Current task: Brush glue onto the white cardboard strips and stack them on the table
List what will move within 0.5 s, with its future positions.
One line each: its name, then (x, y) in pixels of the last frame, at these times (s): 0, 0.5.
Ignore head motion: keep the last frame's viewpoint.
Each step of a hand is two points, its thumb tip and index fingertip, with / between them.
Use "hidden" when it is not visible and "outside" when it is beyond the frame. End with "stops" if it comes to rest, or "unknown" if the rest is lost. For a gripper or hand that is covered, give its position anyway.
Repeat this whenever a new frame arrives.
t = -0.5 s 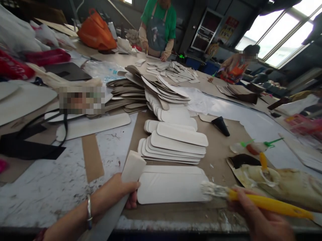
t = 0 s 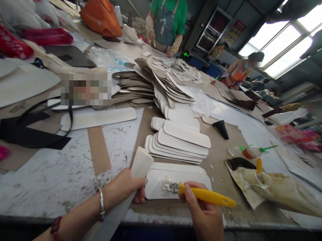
yellow-handled glue brush: (200, 194) (184, 194)
right hand: (185, 186)/(183, 186) (176, 188)/(173, 187)

